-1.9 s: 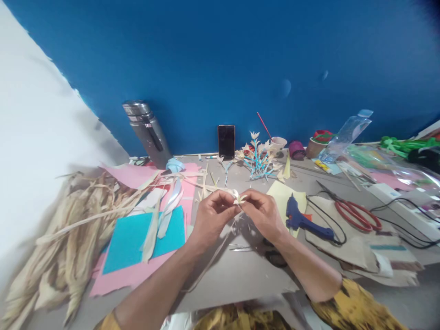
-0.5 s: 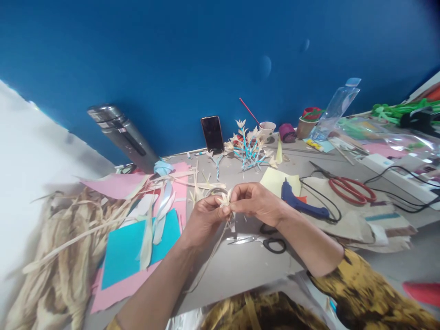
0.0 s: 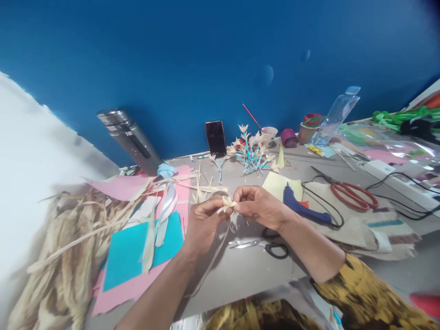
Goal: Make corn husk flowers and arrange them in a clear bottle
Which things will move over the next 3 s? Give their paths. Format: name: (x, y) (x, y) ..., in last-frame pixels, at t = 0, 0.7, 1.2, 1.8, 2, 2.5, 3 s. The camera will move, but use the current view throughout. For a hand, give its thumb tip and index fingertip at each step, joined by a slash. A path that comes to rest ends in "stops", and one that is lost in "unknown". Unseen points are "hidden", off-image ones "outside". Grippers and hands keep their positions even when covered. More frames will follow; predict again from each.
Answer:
small corn husk flower: (228, 205) (227, 204) (228, 205) (226, 200) (226, 203) (228, 198) (224, 196)
left hand: (237, 209)/(234, 212) (231, 208)/(230, 203) (234, 214)/(232, 214) (228, 205)/(229, 208) (228, 204)/(229, 210) (222, 200)/(222, 215) (219, 197)/(224, 203)
right hand: (235, 208)/(237, 204) (232, 207)/(235, 209) (231, 211)/(239, 210) (231, 216)/(235, 205) (227, 213)/(234, 204) (226, 211)/(231, 202) (225, 216)/(216, 192)

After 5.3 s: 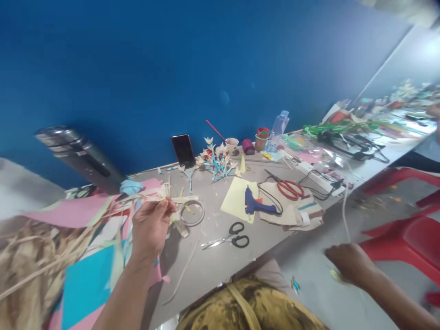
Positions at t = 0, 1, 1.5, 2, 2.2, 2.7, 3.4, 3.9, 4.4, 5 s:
small corn husk flower: (167, 200) (151, 195) (151, 197) (149, 202) (137, 199) (154, 202) (184, 201) (184, 203) (173, 203) (179, 208)
forked blue stem with husk flowers: (189, 177) (189, 177) (189, 178) (183, 167) (200, 152) (203, 186) (197, 198) (198, 199) (202, 187) (198, 193)
left hand: (170, 201)/(166, 205) (155, 198)/(154, 205) (155, 201)/(156, 206) (156, 203)/(157, 203) (146, 201)/(147, 205) (164, 204)/(161, 207) (191, 201)/(186, 207) (191, 203)/(187, 207) (184, 206)/(182, 211) (186, 209)/(182, 211)
right hand: (318, 245)/(329, 254) (193, 193)/(197, 197) (189, 192)/(192, 195) (194, 183)/(194, 185) (206, 178)/(207, 181) (210, 211)/(212, 215) (197, 224)/(199, 228) (200, 225)/(201, 228) (206, 216)/(205, 219) (213, 205)/(211, 207)

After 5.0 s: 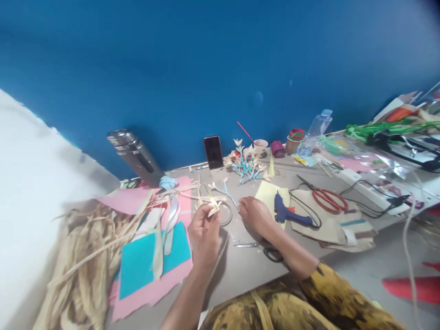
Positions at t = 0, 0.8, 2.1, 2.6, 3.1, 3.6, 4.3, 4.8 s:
small corn husk flower: (214, 207) (215, 211) (172, 210) (111, 232) (111, 252) (139, 224) hidden hidden
coil of metal wire: (222, 214) (222, 214) (222, 214) (222, 214) (222, 214) (226, 205) (227, 200) (227, 200)
left hand: (222, 210)/(216, 211) (222, 213)/(217, 214) (184, 210)/(184, 216) (128, 233)/(130, 234) (134, 252)/(124, 252) (150, 229)/(150, 233) unknown
right hand: (243, 207)/(239, 209) (263, 245)/(260, 251) (275, 244)/(270, 249) (266, 251)/(261, 254) (229, 243)/(230, 249) (218, 236)/(218, 235) (249, 227)/(254, 232) (312, 173)/(312, 168)

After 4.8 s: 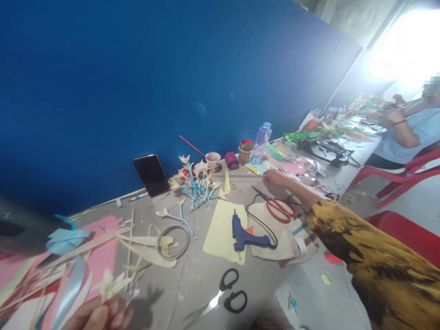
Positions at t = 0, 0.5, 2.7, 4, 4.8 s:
small corn husk flower: hidden (120, 280) (81, 302) outside outside
black-handled scissors: (219, 297) (219, 297) (219, 297) (223, 311) (207, 306)
thin straight wire: (246, 176) (247, 176) (290, 250) outside (151, 324)
right hand: (263, 183)/(263, 179) (263, 185)/(262, 181) (303, 262)/(304, 263) (236, 296)/(232, 290) outside/(212, 317)

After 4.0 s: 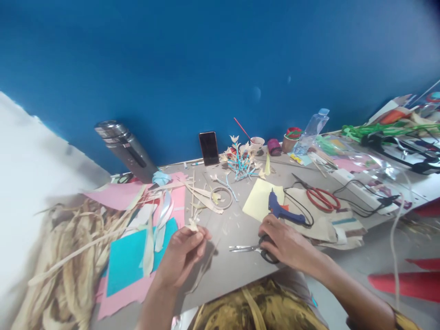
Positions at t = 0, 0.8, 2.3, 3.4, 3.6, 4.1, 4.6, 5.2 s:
small corn husk flower: (193, 225) (196, 239) (201, 243) (235, 227) (236, 225) (223, 224) (226, 225) (213, 230)
black-handled scissors: (256, 247) (249, 232) (245, 242) (251, 227) (249, 226) (247, 233) stops
large red-handled scissors: (316, 194) (316, 194) (316, 194) (316, 194) (316, 194) (314, 189) (300, 208) (272, 246)
thin straight wire: (214, 249) (212, 230) (217, 242) hidden hidden hidden hidden (233, 222)
left hand: (205, 232)/(202, 238) (208, 242)/(205, 247) (214, 249)/(210, 255) (250, 234)/(245, 239) (250, 231)/(246, 238) (236, 227)/(233, 233) (242, 230)/(236, 234) (230, 237)/(226, 241)
right hand: (266, 245)/(263, 240) (251, 255)/(249, 245) (241, 251)/(263, 251) (256, 238)/(257, 223) (256, 237)/(257, 223) (313, 197)/(315, 201) unknown

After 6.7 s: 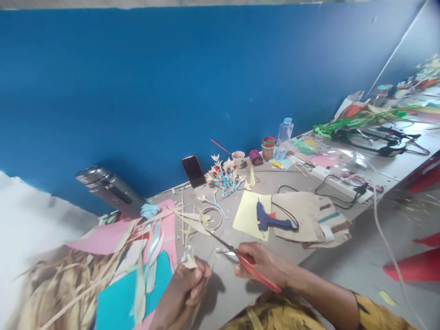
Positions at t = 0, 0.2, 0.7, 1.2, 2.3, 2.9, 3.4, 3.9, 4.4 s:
small corn husk flower: (189, 260) (190, 264) (191, 264) (211, 240) (188, 243) (189, 242) (189, 243) (190, 247) (193, 252)
large red-handled scissors: (242, 259) (241, 260) (247, 254) (298, 197) (282, 210) stops
thin straight wire: (211, 254) (210, 255) (209, 256) hidden (208, 247) (209, 249) (210, 262) (211, 263) (213, 265)
left hand: (203, 269)/(202, 273) (202, 270)/(203, 275) (203, 268)/(203, 275) (215, 245)/(216, 248) (197, 250)/(198, 249) (198, 253)/(197, 256) (199, 255)/(199, 255) (200, 256)/(200, 258) (204, 261)/(201, 265)
right hand: (238, 273)/(249, 266) (237, 271)/(250, 268) (255, 268)/(266, 265) (303, 202)/(308, 202) (229, 252)/(232, 256) (222, 273)/(227, 282) (220, 274)/(225, 283) (221, 275)/(227, 284) (228, 279)/(233, 290)

